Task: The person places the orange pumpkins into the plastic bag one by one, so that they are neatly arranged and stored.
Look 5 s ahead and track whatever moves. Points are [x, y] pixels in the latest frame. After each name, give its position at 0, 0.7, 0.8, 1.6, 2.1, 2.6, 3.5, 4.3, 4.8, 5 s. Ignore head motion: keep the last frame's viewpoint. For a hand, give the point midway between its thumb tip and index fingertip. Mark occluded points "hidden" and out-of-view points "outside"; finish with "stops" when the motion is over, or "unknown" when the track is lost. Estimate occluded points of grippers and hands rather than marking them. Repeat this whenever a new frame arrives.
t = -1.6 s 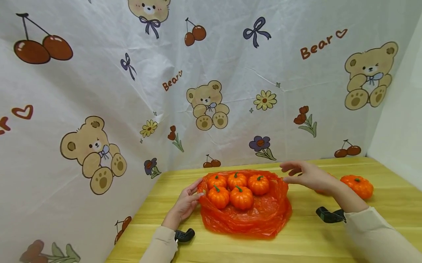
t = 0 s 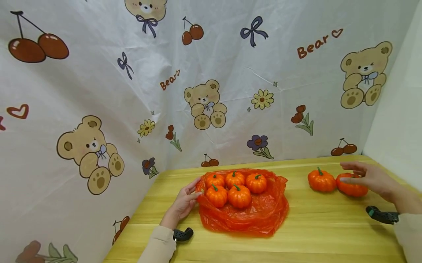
small orange pumpkin: [351, 186] [351, 184] [351, 183] [347, 168] [328, 168] [305, 168] [270, 174] [262, 189] [262, 196] [262, 198]
right hand: [345, 173] [347, 180] [347, 180] [343, 166] [326, 167] [303, 167] [271, 176] [267, 191] [267, 197] [268, 198]

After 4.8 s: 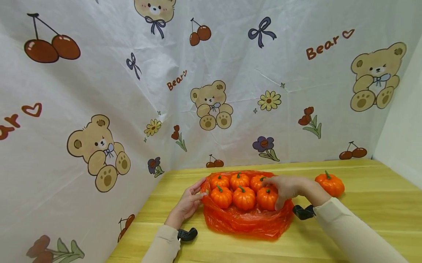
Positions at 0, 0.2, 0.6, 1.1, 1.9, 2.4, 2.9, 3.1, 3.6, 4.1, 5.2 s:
small orange pumpkin: [330, 186] [330, 186] [330, 186] [330, 186] [330, 186] [330, 186] [330, 186] [328, 184] [328, 182] [325, 179] [286, 169]
right hand: [273, 200] [273, 201] [275, 199] [278, 187] [301, 169] [320, 164] [328, 170] [329, 173] [329, 178] [326, 176] [284, 170]

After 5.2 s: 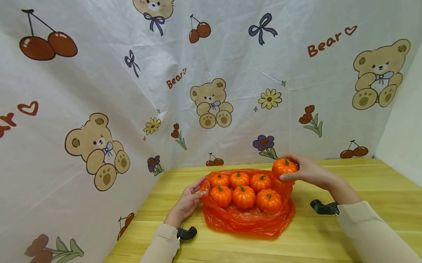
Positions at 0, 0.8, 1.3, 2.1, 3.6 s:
small orange pumpkin: [286, 169] [262, 185] [255, 191] [248, 202] [250, 216]
right hand: [284, 169] [264, 187] [254, 193] [249, 204] [251, 211]

